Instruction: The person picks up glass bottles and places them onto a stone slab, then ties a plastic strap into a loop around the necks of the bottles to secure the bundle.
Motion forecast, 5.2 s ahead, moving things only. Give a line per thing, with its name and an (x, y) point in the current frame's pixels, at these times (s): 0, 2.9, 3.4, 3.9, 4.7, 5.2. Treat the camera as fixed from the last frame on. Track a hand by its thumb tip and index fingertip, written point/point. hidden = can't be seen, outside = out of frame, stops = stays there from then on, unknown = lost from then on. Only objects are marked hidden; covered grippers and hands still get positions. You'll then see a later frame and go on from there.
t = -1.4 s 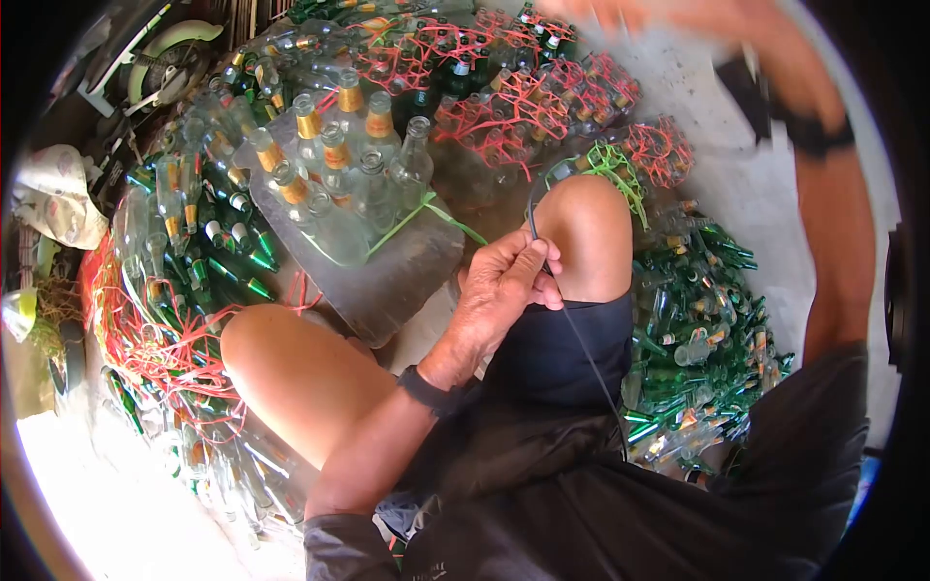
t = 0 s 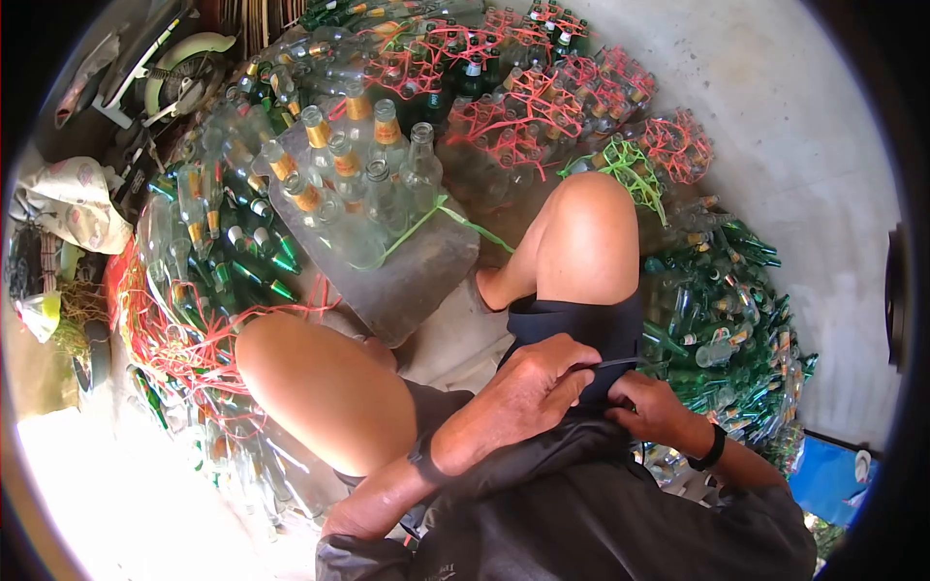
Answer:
black cable: (616, 362) (586, 337) (571, 339) (526, 394) (458, 383) (420, 353)
left hand: (587, 377)/(594, 361) (422, 518)/(426, 521) (426, 522)/(430, 524) (412, 533)/(414, 533) (416, 448)/(404, 419) (386, 391)/(373, 366)
right hand: (613, 412)/(617, 400) (605, 392)/(607, 390) (584, 403)/(584, 398) (535, 441)/(533, 431) (479, 482)/(480, 468) (465, 480)/(472, 459)

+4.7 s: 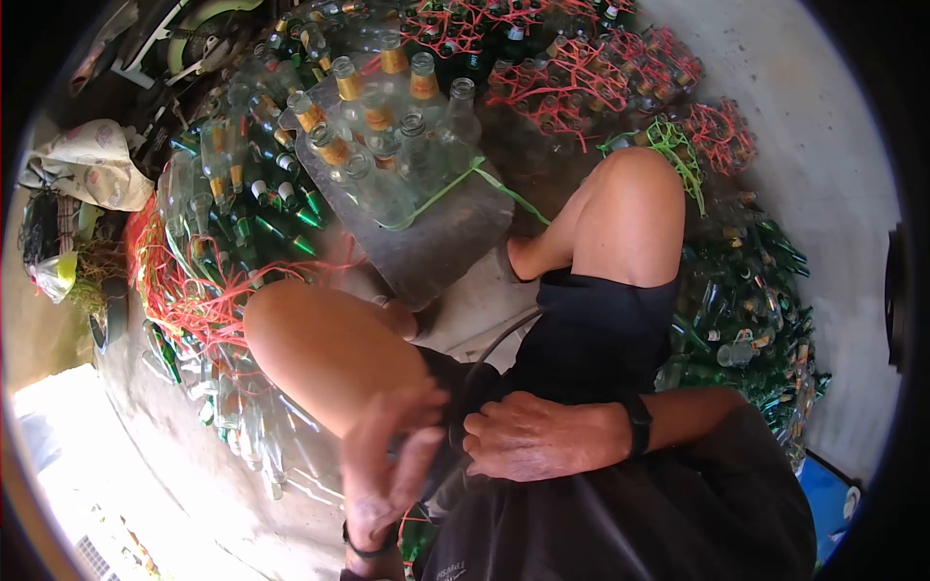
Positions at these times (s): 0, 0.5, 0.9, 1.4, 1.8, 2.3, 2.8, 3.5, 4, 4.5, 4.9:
black cable: (482, 356) (445, 322) (446, 317) (465, 310) stops
left hand: (433, 425)/(423, 392) (406, 359)/(394, 331) (420, 353)/(414, 329) (337, 188)/(328, 169) (413, 148)/(398, 111) (431, 145)/(404, 110) (442, 143)/(420, 123) (451, 157)/(429, 136) (453, 167)/(433, 142) (445, 159)/(426, 140) (440, 161)/(427, 144)
right hand: (493, 463)/(496, 448) (479, 459)/(488, 438) (482, 388)/(491, 367) (411, 81)/(401, 70) (360, 40)/(359, 30) (342, 76)/(330, 60) (345, 86)/(340, 67) (343, 73)/(342, 60) (338, 73)/(336, 57) (339, 74)/(339, 56) (350, 64)/(359, 54)

